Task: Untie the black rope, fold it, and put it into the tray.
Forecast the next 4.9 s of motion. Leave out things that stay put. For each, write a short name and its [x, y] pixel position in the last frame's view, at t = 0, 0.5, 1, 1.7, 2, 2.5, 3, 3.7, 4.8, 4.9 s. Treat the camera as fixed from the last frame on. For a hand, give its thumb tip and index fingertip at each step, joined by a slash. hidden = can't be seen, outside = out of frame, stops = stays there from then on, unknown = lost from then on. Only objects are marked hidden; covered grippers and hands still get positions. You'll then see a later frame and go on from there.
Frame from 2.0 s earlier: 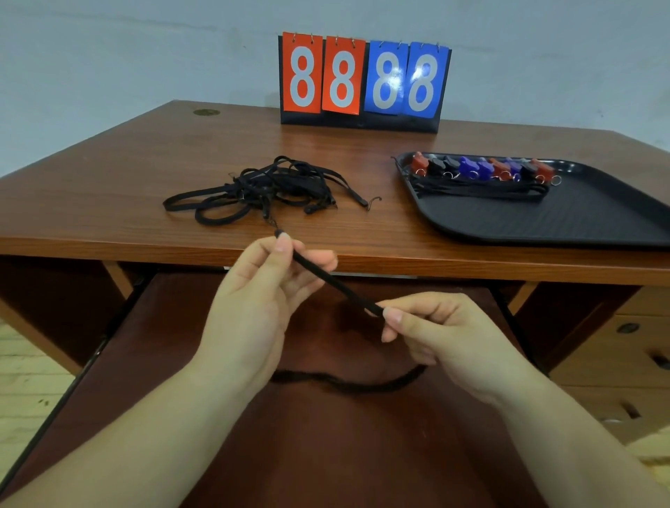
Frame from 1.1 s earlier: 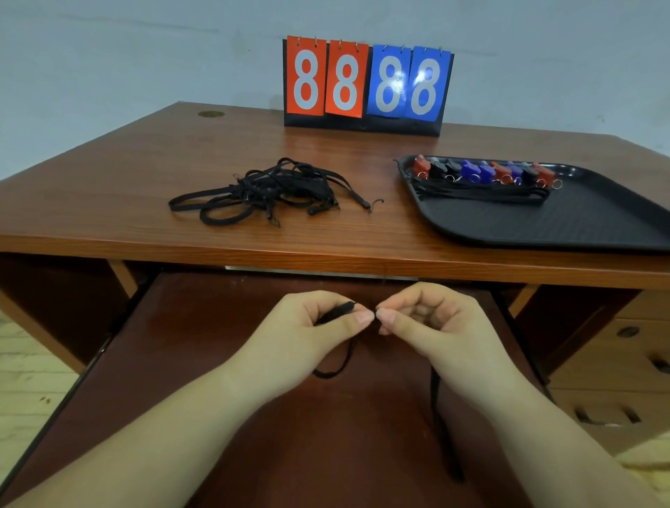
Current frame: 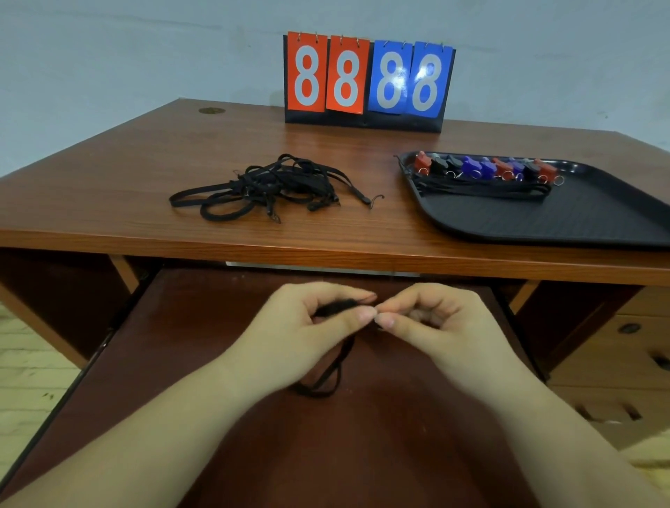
black lanyard rope: [340, 351] [330, 301] [310, 319] [337, 369] [347, 371] [355, 384] [349, 380] [408, 359] [351, 276] [361, 271]
left hand: [374, 309]/[385, 290] [336, 272]/[338, 288] [327, 264]/[333, 272] [355, 290]/[375, 277] [373, 313]/[381, 296] [382, 321]/[390, 328] [366, 300]/[379, 304] [356, 293]/[356, 300] [296, 249]/[295, 247] [294, 256]/[297, 254]
right hand: [379, 321]/[373, 314] [391, 306]/[386, 296] [404, 297]/[405, 295] [388, 310]/[391, 275] [387, 313]/[390, 270] [378, 311]/[373, 290] [379, 313]/[369, 287] [373, 314]/[369, 310] [407, 300]/[404, 294] [429, 288]/[427, 280]

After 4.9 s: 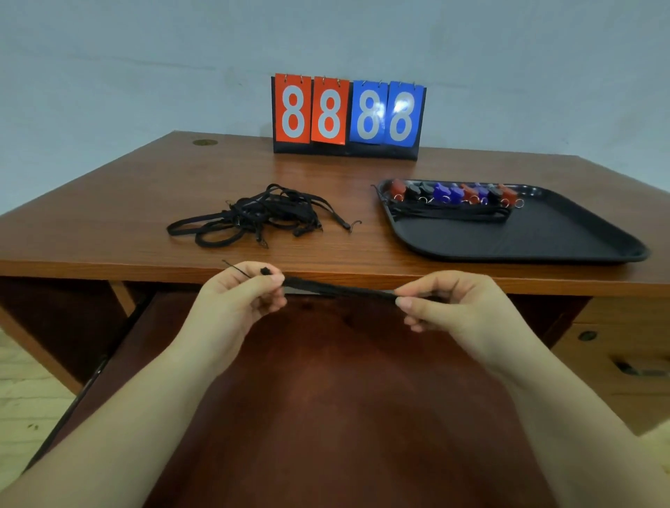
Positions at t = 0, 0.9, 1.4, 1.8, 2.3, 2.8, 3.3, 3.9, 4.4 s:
black lanyard rope: [343, 290] [445, 217] [440, 236] [437, 230] [469, 234] stops
black lanyard rope: [297, 202] [297, 202] [297, 202] [297, 202] [297, 202] [307, 201] [336, 224] [343, 198] [351, 184]
left hand: [280, 278]/[282, 277] [416, 197]/[412, 191] [416, 211]/[413, 209] [410, 208]/[402, 196] [288, 207]/[287, 193] [299, 210]/[303, 199] [341, 216]/[351, 203] [336, 183]/[347, 179] [302, 171]/[315, 167]
right hand: [397, 303]/[395, 297] [525, 193]/[529, 190] [502, 221]/[507, 214] [504, 224]/[502, 211] [388, 219]/[386, 201] [328, 224]/[328, 214] [344, 214]/[342, 203] [351, 186]/[347, 173] [451, 164]/[450, 146]

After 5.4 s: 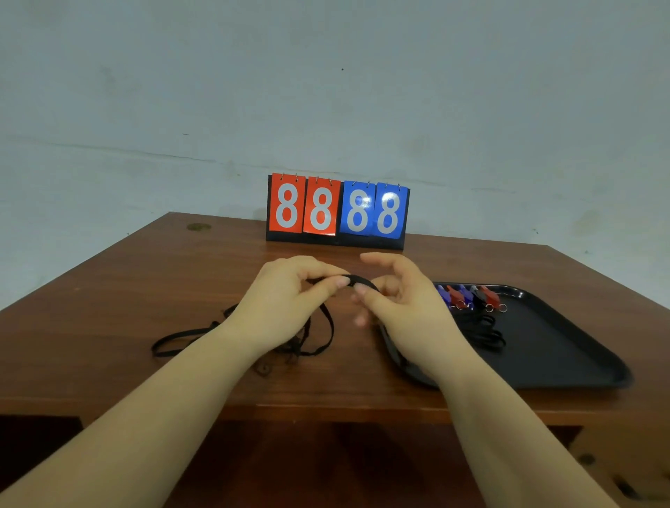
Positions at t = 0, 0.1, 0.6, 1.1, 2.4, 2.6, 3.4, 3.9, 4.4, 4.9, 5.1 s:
black lanyard rope: [345, 280] [345, 282] [358, 277] [356, 278] [374, 482] [329, 468] [325, 461] outside outside outside outside
left hand: [344, 276]/[358, 268] [339, 276]/[352, 267] [304, 278]/[319, 282] [289, 266]/[290, 292] [341, 469]/[353, 478] [307, 441]/[298, 477] [298, 432]/[295, 477] [337, 485]/[350, 454] [340, 501]/[345, 472] [344, 485]/[346, 485] [337, 472]/[338, 470]
right hand: [353, 283]/[357, 251] [355, 281]/[346, 261] [414, 260]/[402, 256] [419, 274]/[418, 284] [343, 479]/[345, 490] [349, 481]/[339, 477] [360, 476]/[345, 462] [347, 498]/[349, 480] [354, 481]/[351, 473] [354, 490]/[356, 433] outside/[331, 450]

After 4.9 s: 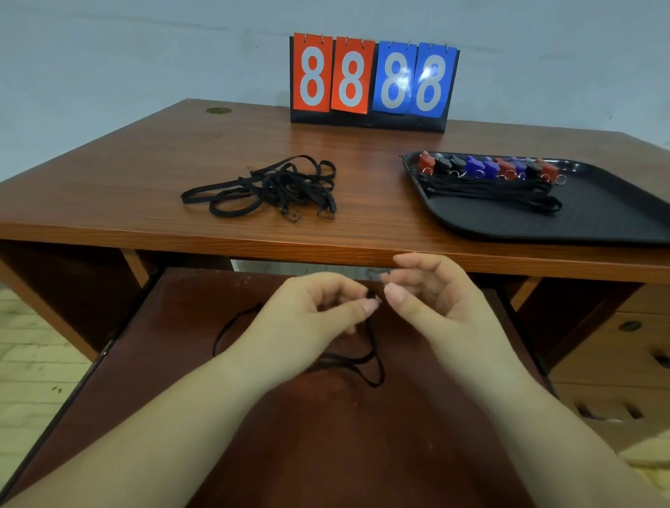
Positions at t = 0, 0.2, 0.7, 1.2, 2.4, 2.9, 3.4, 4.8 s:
black lanyard rope: [351, 359] [344, 358] [406, 327] [401, 316] [363, 283] [380, 313] [344, 326] [346, 348]
left hand: [378, 299]/[380, 301] [372, 283]/[372, 287] [295, 223]/[310, 230] [352, 275]/[357, 288] [292, 243]/[294, 253] [364, 286]/[367, 295] [339, 268]/[342, 281] [375, 291]/[381, 301]
right hand: [390, 295]/[391, 258] [371, 317]/[365, 276] [412, 303]/[391, 305] [369, 314]/[366, 304] [427, 303]/[426, 294] [370, 316]/[371, 305] [382, 305]/[390, 295] [388, 297]/[380, 268]

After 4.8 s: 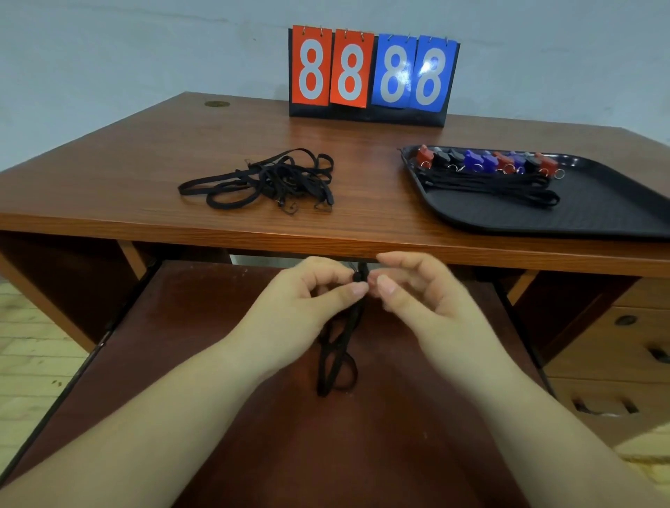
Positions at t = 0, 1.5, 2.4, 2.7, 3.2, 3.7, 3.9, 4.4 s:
black lanyard rope: [340, 337] [504, 210] [507, 187] [496, 178] [488, 163] stops
left hand: [370, 282]/[377, 292] [401, 212]/[396, 208] [452, 185]/[449, 179] [446, 173]/[438, 172] [410, 167]/[402, 150] [271, 199]/[274, 178] [274, 195]/[278, 163] [282, 183]/[273, 129]
right hand: [383, 288]/[376, 259] [566, 224]/[565, 211] [549, 203]/[545, 196] [538, 193]/[537, 190] [505, 175]/[498, 161] [331, 198]/[331, 183] [309, 195]/[312, 179] [336, 170]/[333, 150]

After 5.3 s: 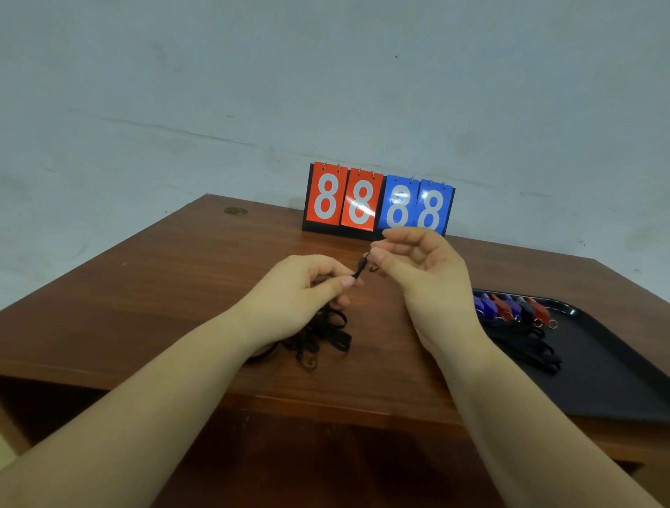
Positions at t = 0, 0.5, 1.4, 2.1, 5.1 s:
black lanyard rope: [343, 291] [308, 268] [326, 272] [398, 318] [441, 405]
left hand: [353, 276]/[369, 280] [311, 222]/[332, 224] [245, 213]/[261, 221] [372, 301]/[371, 342] [398, 324]/[409, 325]
right hand: [372, 249]/[382, 231] [290, 275]/[280, 274] [396, 232]/[393, 261] [457, 313]/[446, 312] [413, 372]/[406, 355]

